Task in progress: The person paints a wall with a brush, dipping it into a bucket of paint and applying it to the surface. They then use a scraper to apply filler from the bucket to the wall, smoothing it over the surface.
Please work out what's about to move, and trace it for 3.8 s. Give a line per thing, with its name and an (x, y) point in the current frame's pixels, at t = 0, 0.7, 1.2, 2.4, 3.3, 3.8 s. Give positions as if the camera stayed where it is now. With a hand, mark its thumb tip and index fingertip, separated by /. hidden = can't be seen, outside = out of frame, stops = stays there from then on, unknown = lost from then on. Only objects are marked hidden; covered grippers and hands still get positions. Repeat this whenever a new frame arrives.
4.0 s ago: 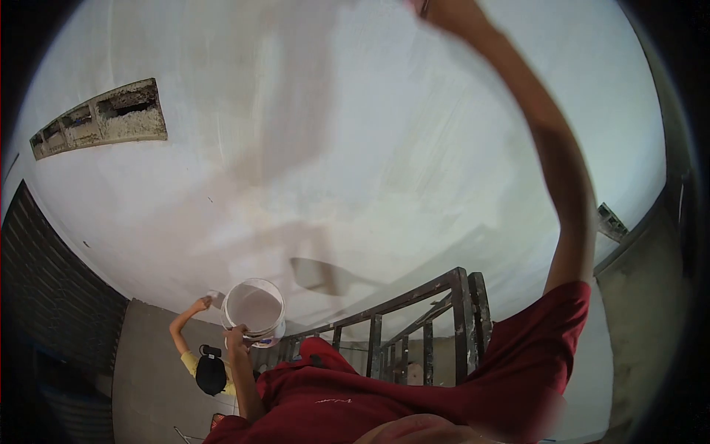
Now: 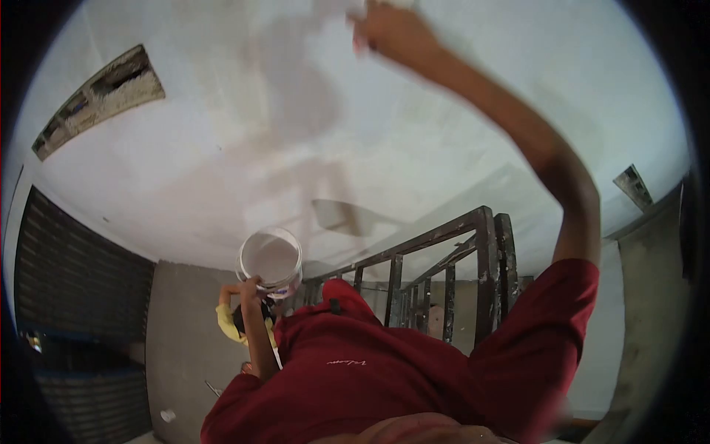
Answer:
white paint bucket: (271, 262) (266, 268) (264, 267) (246, 290) (247, 284) hidden
wide paintbrush with red-tipped handle: (359, 31) (342, 114) hidden (417, 84) (452, 38) hidden
left hand: (259, 278)/(254, 274) (255, 284)/(253, 283) (254, 284)/(245, 280) (225, 300)/(228, 307) (225, 295)/(228, 302) unknown
right hand: (360, 28)/(365, 25) (343, 117)/(338, 117) (390, 27)/(389, 14) (411, 70)/(416, 67) (459, 38)/(462, 39) unknown

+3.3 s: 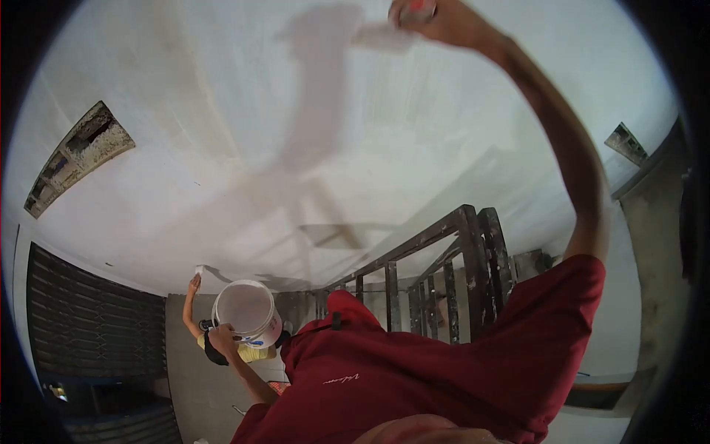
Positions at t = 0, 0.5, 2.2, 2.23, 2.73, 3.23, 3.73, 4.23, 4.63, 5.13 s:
white paint bucket: (246, 313) hidden (241, 321) (241, 322) (246, 325) (252, 309) (248, 307) (253, 300) (262, 294) (256, 291)
wide paintbrush with red-tipped handle: (394, 28) hidden (270, 128) (274, 147) (265, 117) (258, 170) (254, 223) (254, 271) (260, 282) (259, 272)

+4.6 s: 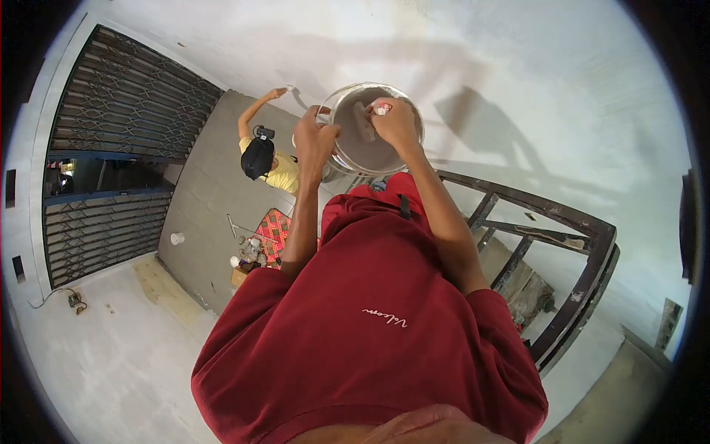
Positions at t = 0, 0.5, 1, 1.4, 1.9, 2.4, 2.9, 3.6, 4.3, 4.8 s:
white paint bucket: (371, 130) (365, 123) (358, 104) (387, 108) (387, 113) (390, 128) (390, 120) (378, 124) (370, 126) (380, 122)
wide paintbrush with red-tipped handle: (369, 117) (384, 106) (410, 87) (461, 82) outside outside outside outside outside (497, 42)
left hand: (336, 128)/(330, 113) (330, 123)/(320, 113) (317, 95)/(304, 87) (347, 98)/(337, 86) (353, 110)/(341, 96) (353, 120)/(345, 106) (351, 116)/(343, 101) (343, 120)/(335, 105) (336, 123)/(328, 109) (344, 119)/(336, 105)
right hand: (371, 115)/(372, 110) (395, 104)/(393, 99) (437, 93)/(431, 93) (488, 96)/(475, 88) (519, 1)/outside outside (499, 15)/(498, 8) unknown

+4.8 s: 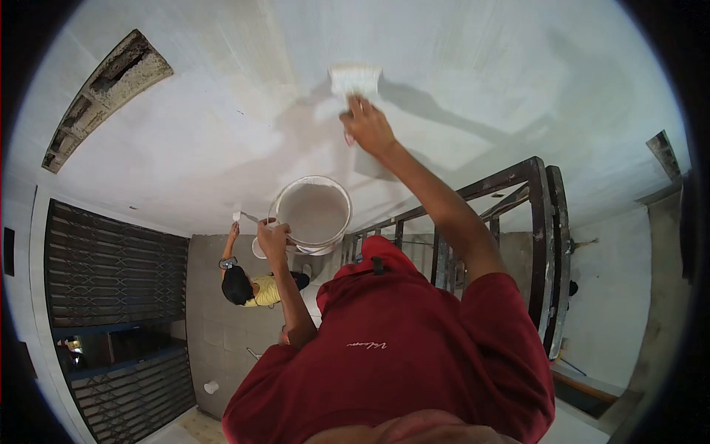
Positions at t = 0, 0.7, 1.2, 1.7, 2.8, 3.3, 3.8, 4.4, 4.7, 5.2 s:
white paint bucket: (313, 214) (322, 212) (326, 216) (328, 205) stops
wide paintbrush with red-tipped handle: (354, 94) outside (311, 52) outside outside hidden hidden outside outside (402, 3)
left hand: (285, 228)/(274, 219) (292, 224)/(281, 215) (296, 226)/(285, 218) (296, 214)/(285, 206) stops
right hand: (349, 117)/(349, 114) outside (317, 58)/(308, 61) (316, 9)/outside outside unknown

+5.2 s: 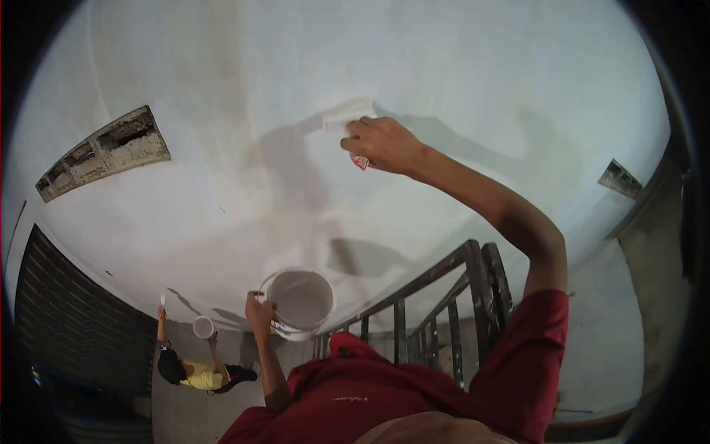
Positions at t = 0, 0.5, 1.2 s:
white paint bucket: (300, 302) (298, 281) (327, 273)
wide paintbrush with red-tipped handle: (353, 128) (346, 232) (321, 272)
left hand: (270, 305)/(262, 296) (263, 278)/(259, 264) (292, 244)/(302, 218)
right hand: (357, 151)/(353, 147) (354, 237)/(346, 231) (343, 278)/(326, 279)

